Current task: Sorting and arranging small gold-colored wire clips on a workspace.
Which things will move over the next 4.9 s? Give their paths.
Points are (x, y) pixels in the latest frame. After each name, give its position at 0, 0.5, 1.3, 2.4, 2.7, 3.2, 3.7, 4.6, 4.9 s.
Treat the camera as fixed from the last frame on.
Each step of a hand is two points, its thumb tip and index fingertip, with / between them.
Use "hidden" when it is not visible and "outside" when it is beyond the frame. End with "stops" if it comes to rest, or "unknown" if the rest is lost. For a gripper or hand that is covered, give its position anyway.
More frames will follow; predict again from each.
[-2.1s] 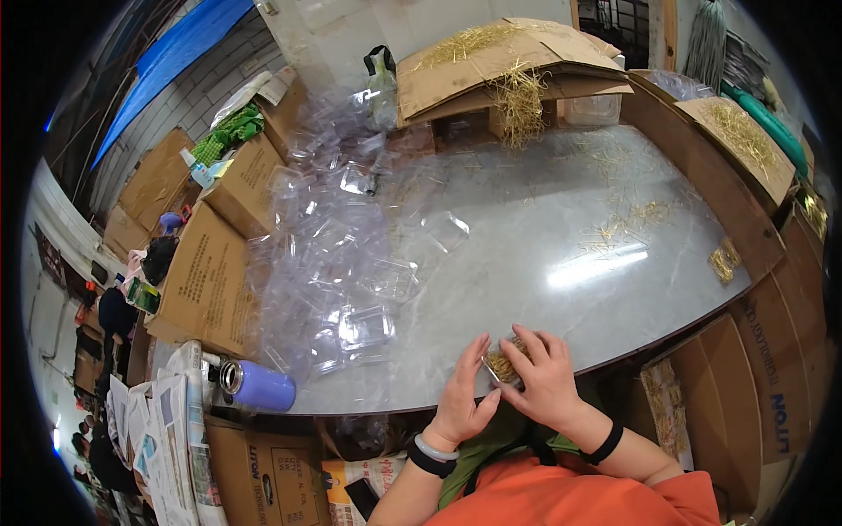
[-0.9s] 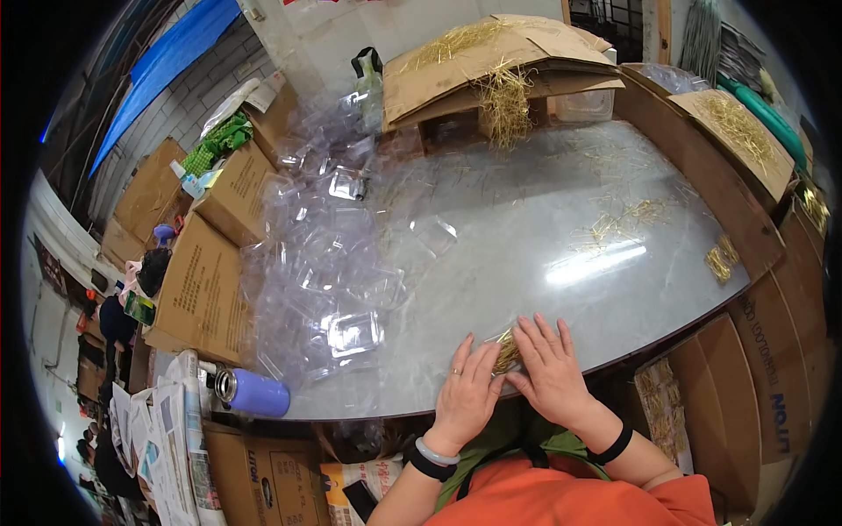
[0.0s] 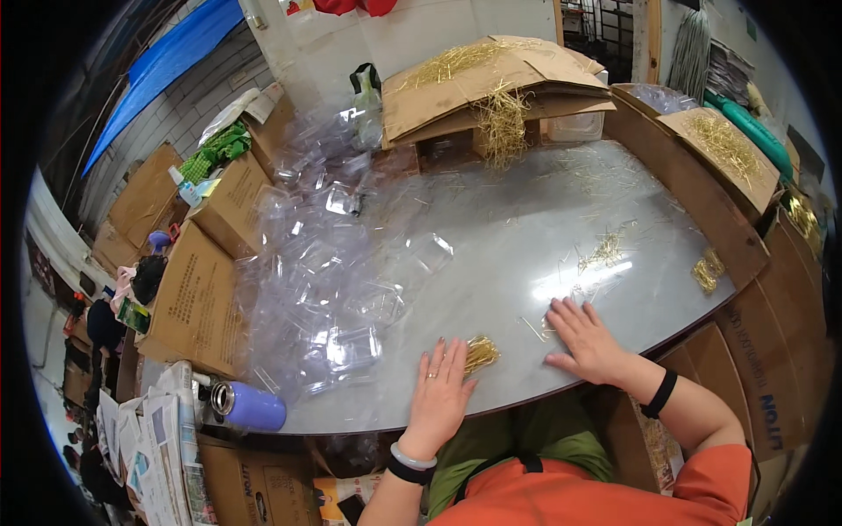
small bunch of gold wire clips: (543, 326) (532, 345) (563, 344) (546, 364) (541, 365) (540, 367) (525, 368) (543, 364) (543, 371)
left hand: (472, 382)/(459, 343) (536, 495)/(531, 398) (527, 413)/(525, 387) (517, 381)/(513, 345) (513, 384)/(515, 351) (511, 381)/(518, 348) (497, 390)/(488, 350) (507, 380)/(509, 351) (509, 380)/(513, 356)
right hand: (550, 353)/(556, 307) (542, 356)/(540, 328) (547, 351)/(557, 317) (540, 370)/(536, 345) (530, 377)/(526, 350) (533, 376)/(531, 349) (524, 374)/(523, 355) (530, 381)/(524, 328) (545, 386)/(544, 345)

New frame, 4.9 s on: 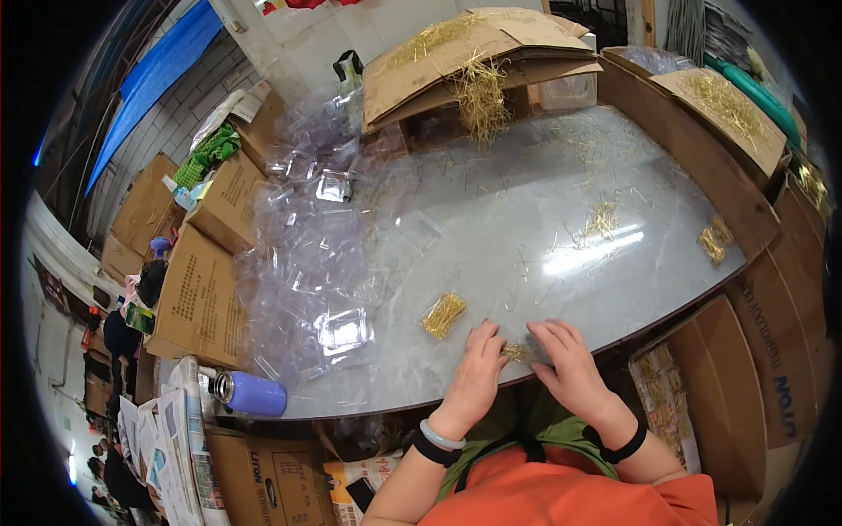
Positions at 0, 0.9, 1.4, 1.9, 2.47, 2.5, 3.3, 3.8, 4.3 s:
clear plastic tray of gold clips: (443, 314) (443, 314) (443, 314) (446, 354) (499, 416) (499, 416) (481, 360) (486, 365) (491, 364)
small bunch of gold wire clips: (514, 351) (503, 354) (499, 350) (511, 335) (497, 380) (495, 388) hidden hidden hidden
left hand: (502, 358)/(505, 333) (494, 366)/(500, 349) (421, 339)/(423, 341) (430, 364)/(437, 372) (479, 415)/(487, 420) (479, 414)/(486, 419) (471, 360)/(460, 346) (490, 376)/(476, 351) (495, 381)/(480, 351)
right hand: (539, 365)/(535, 321) (517, 363)/(509, 345) (525, 351)/(520, 342) (534, 341)/(528, 332) (524, 377)/(515, 368) (524, 385)/(514, 376) (503, 343)/(497, 338) (516, 361)/(514, 323) (516, 375)/(509, 342)

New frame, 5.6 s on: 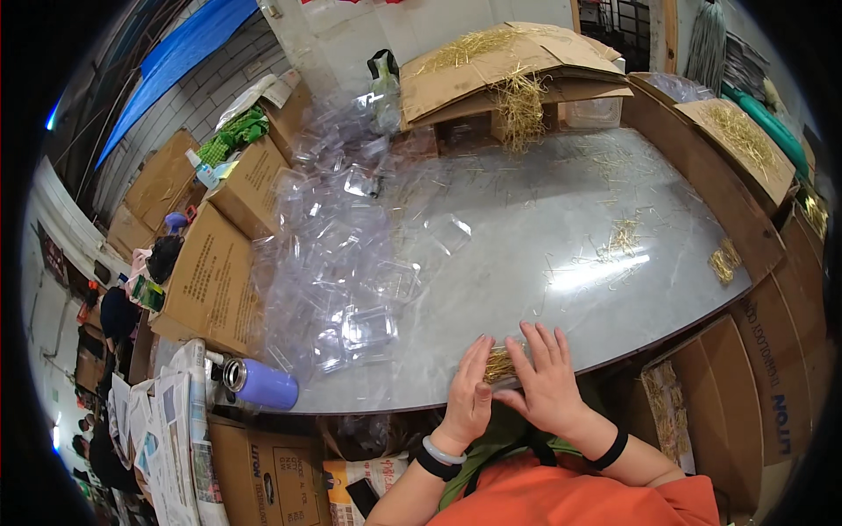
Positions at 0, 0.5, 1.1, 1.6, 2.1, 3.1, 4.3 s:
clear plastic tray of gold clips: (497, 363) (529, 347) (681, 294) (702, 271) (709, 278) stops
larger pile of gold wire clips: (622, 235) (622, 235) (622, 235) (622, 235) (623, 239) (553, 287) (521, 336)
left hand: (488, 385)/(487, 338) (489, 374)/(490, 324) (488, 356)/(474, 326) (495, 361)/(478, 332) (512, 365)/(487, 333) (527, 374)/(490, 327) (537, 361)/(494, 314)
right hand: (499, 389)/(510, 342) (524, 368)/(535, 329) (667, 309)/(686, 287) (682, 279)/(708, 258) (623, 220)/(641, 210) (553, 315)/(579, 278) (543, 338)/(543, 315)

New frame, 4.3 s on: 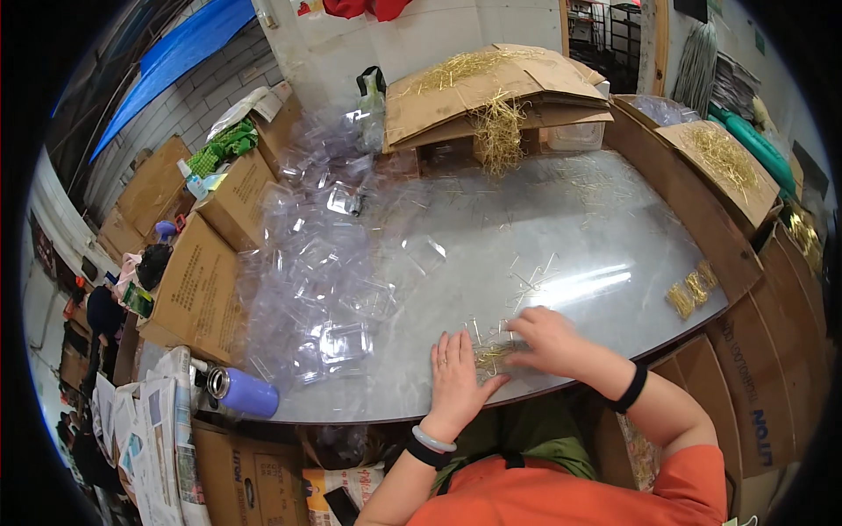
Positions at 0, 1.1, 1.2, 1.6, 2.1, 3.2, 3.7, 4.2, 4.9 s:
larger pile of gold wire clips: (491, 355) (506, 355) (506, 356) (498, 357) (499, 356) (484, 369) (476, 366) (477, 358) (487, 361)
left hand: (507, 378)/(466, 332) (507, 377)/(492, 339) (508, 377)/(490, 337) (506, 375)/(474, 332) (508, 381)/(482, 333) (487, 391)/(467, 338) (476, 390)/(464, 345) (478, 374)/(459, 342) (482, 379)/(467, 342)
right hand: (513, 356)/(514, 335) (522, 299)/(512, 285) (527, 282)/(515, 270) (533, 330)/(497, 319) (520, 349)/(509, 331) (502, 391)/(488, 346) (492, 387)/(484, 352) (491, 384)/(487, 350) (504, 380)/(498, 352)

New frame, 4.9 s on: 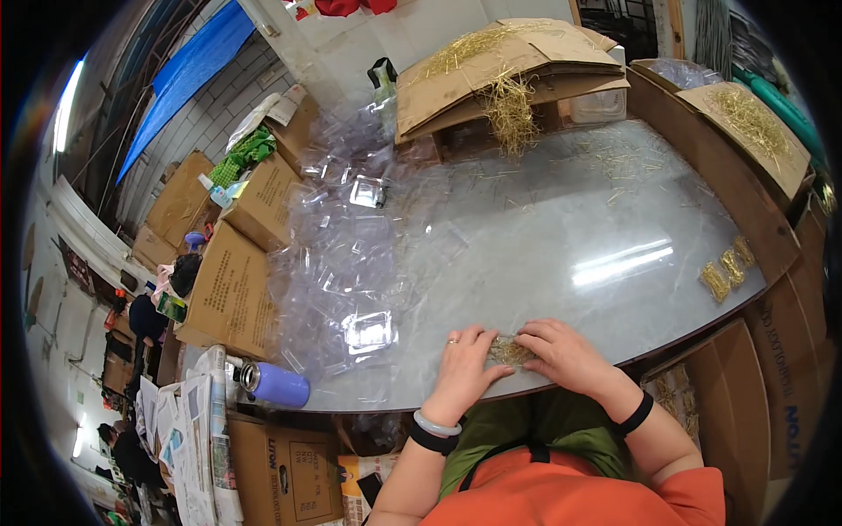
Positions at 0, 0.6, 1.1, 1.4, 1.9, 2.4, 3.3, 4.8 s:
larger pile of gold wire clips: (508, 350) (518, 351) (516, 352) (541, 343) stops
left hand: (506, 368)/(489, 330) (499, 374)/(493, 343) (518, 372)/(505, 339) (534, 369)/(523, 326) (531, 363)/(527, 331) (535, 370)/(529, 333) (527, 363)/(530, 333) (536, 375)/(530, 327)
right hand: (527, 368)/(520, 340) (528, 368)/(525, 331) (531, 359)/(525, 328) (565, 325)/(561, 299) (555, 383)/(557, 331) (543, 362)/(540, 328) (532, 433)/(537, 427) (555, 366)/(555, 357)

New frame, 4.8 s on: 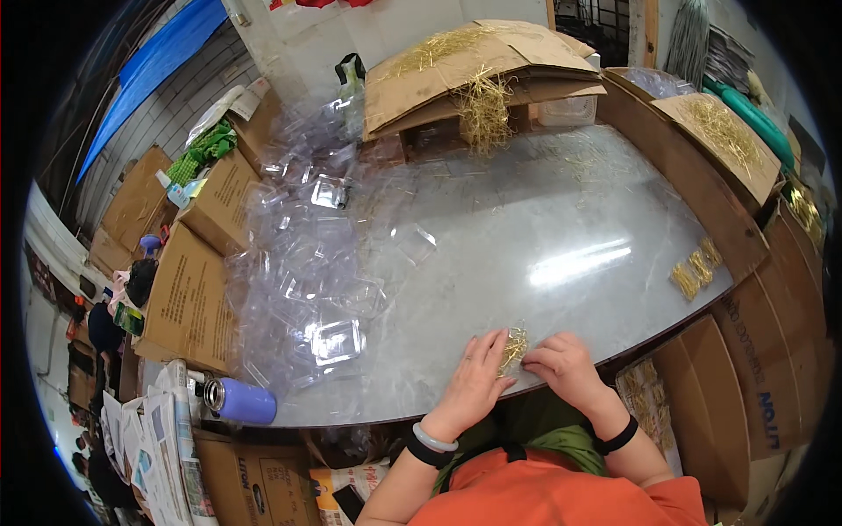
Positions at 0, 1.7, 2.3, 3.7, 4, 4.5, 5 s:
larger pile of gold wire clips: (513, 348) (516, 355) hidden (511, 360) (504, 367) (486, 367) (489, 355)
right hand: (530, 369)/(530, 360) (542, 350)/(534, 339) (546, 350)/(531, 332) (535, 361)/(523, 349) (513, 380)/(498, 350) (507, 375)/(494, 350) (506, 370)/(496, 342)

